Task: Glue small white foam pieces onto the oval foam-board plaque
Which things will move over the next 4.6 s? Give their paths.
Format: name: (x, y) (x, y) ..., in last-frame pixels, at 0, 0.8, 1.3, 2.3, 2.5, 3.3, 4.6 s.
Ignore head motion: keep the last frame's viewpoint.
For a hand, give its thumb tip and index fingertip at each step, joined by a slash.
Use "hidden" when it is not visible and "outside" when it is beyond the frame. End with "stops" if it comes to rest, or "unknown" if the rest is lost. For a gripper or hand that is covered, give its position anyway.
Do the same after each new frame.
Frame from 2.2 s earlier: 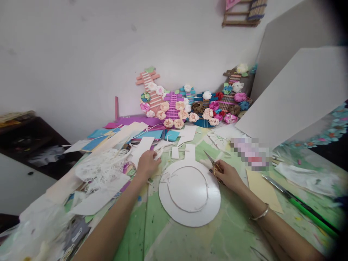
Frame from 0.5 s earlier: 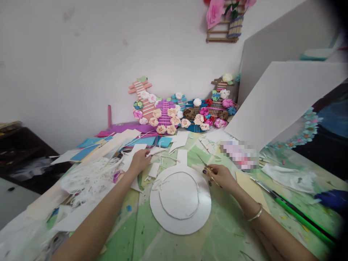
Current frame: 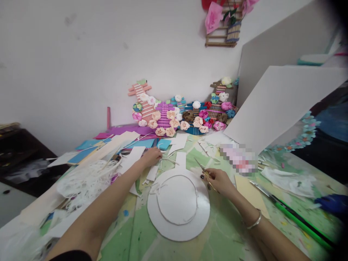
gold-handled scissors: (206, 175) (190, 193) (188, 193) (196, 187) (194, 194) (189, 204) (190, 195)
thin white foam strip: (163, 154) (167, 181) (160, 185) (176, 173) (172, 176) (177, 192) (172, 189)
left hand: (160, 157)/(161, 159) (171, 184)/(170, 186) (164, 185)/(163, 186) (174, 178)/(174, 182) (174, 180)/(171, 185) (179, 199)/(177, 203) (172, 190)/(172, 202)
right hand: (203, 175)/(202, 177) (184, 192)/(186, 202) (182, 189)/(185, 201) (190, 186)/(195, 197) (186, 198)/(198, 202) (183, 209)/(192, 210) (183, 202)/(191, 207)

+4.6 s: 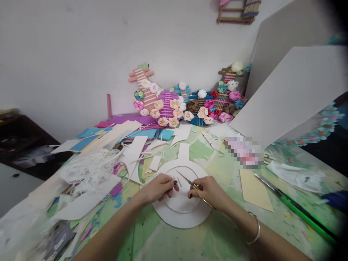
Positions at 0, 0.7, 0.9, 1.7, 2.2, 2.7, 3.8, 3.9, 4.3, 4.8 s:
gold-handled scissors: (194, 186) (206, 171) (205, 171) (205, 171) (192, 185) (186, 188) (178, 184) (175, 187) (172, 191) (172, 193)
thin white foam strip: hidden hidden (166, 147) (152, 152) (159, 163) (159, 168) (150, 174) (150, 173) (157, 177) (158, 179)
left hand: (176, 181)/(175, 192) (166, 155)/(163, 153) (168, 153)/(165, 152) (151, 141)/(146, 142) (157, 156)/(151, 156) (160, 167)/(155, 168) (149, 170)/(144, 171) (148, 169)/(144, 171) (157, 176)/(153, 177) (157, 176)/(153, 178)
right hand: (187, 192)/(194, 197) (198, 173)/(204, 180) (198, 174)/(203, 180) (198, 174)/(205, 180) (189, 178)/(182, 199) (182, 183)/(178, 201) (170, 178)/(173, 200) (168, 180)/(172, 205) (165, 187)/(169, 210) (164, 191)/(172, 209)

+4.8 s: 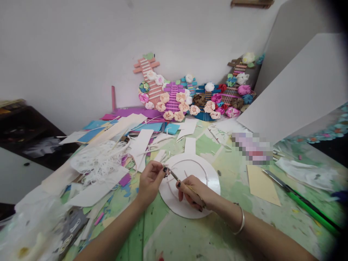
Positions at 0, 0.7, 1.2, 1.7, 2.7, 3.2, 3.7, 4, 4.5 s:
gold-handled scissors: (182, 185) (205, 165) (196, 166) (182, 163) hidden hidden (217, 173) (190, 172) (176, 166)
thin white foam strip: hidden hidden hidden hidden hidden (163, 174) (155, 171) (150, 167) (159, 161)
left hand: (167, 168)/(162, 170) (165, 174)/(164, 164) (163, 174)/(165, 172) (164, 177)/(165, 169) (165, 176)/(170, 167) (159, 177)/(164, 175) (152, 175)/(154, 170) (152, 170)/(149, 163) (156, 167)/(154, 162)
right hand: (174, 183)/(181, 200) (199, 160)/(197, 174) (193, 174)/(198, 174) (187, 170)/(185, 169) unknown

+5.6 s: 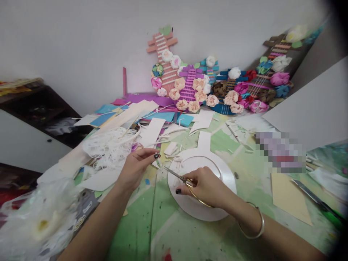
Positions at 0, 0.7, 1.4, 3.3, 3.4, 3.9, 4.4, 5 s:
gold-handled scissors: (186, 182) (187, 182) (191, 176) hidden hidden outside outside outside
long white foam rectangle: (152, 132) (152, 132) (152, 132) (189, 105) (188, 109) (193, 102) stops
curved triangular white foam offcut: (152, 155) (152, 155) (152, 155) (152, 155) (152, 155) (152, 155) (181, 116) (197, 94)
thin white foam strip: (160, 162) (169, 169) (166, 158) hidden hidden hidden hidden hidden
left hand: (159, 156)/(158, 152) (170, 167)/(167, 165) (165, 160)/(163, 158) (170, 120)/(173, 106) (170, 118)/(173, 108) (169, 135)/(165, 134) (173, 129)/(172, 128) (178, 102)/(175, 104)
right hand: (177, 188)/(186, 193) (179, 190)/(191, 187) (185, 182)/(197, 182) unknown

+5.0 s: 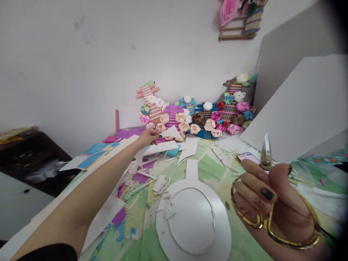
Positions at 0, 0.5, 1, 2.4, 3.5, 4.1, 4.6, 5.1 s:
gold-handled scissors: (267, 178) (256, 170) (253, 173) (250, 168) (241, 170) (243, 171) (241, 169) (191, 200)
curved triangular white foam offcut: (172, 133) (156, 149) stops
thin white foam strip: hidden hidden hidden hidden hidden (148, 175) (156, 175) (165, 185)
left hand: (162, 136)/(160, 138) (166, 139)/(164, 138) (167, 154)/(165, 154) (177, 159)/(180, 158) (163, 179)/(167, 174) (142, 173)/(143, 175) (155, 173)/(157, 177) (161, 186)/(159, 192)
right hand: (282, 167)/(271, 184) (261, 163)/(255, 182) (251, 159)/(247, 182) (239, 159)/(238, 168) (230, 161)/(233, 171) (232, 164)/(233, 172) (229, 160)/(233, 175) (179, 199)/(196, 215)

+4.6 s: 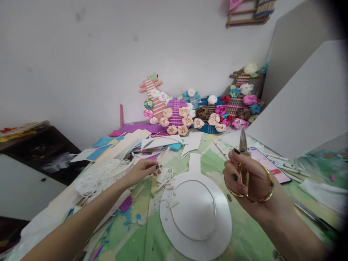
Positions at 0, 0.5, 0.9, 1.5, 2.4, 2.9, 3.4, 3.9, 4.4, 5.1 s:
gold-handled scissors: (244, 162) (193, 191) (190, 192) (190, 193) (186, 194) (188, 189) (188, 192) (188, 190) (189, 189) (185, 193)
thin white foam strip: (159, 167) (168, 177) (171, 180) (171, 183) (169, 181) (169, 180) (174, 179) (174, 180) (174, 179) (175, 184)
left hand: (159, 166)/(161, 170) (164, 178)/(163, 183) (167, 185)/(166, 190) (167, 186)/(168, 190) (168, 186)/(166, 198) (164, 187)/(164, 191) (170, 185)/(171, 188) (171, 187)/(172, 190) (171, 183)/(171, 184) (176, 184)/(174, 189)
right hand: (233, 153)/(236, 167) (182, 190)/(198, 205) (181, 190)/(188, 205) (180, 189)/(189, 209) (178, 188)/(184, 207) (178, 192)/(191, 198) (177, 192)/(193, 200) (178, 189)/(186, 201) (180, 184)/(188, 197) (176, 195)/(183, 201)

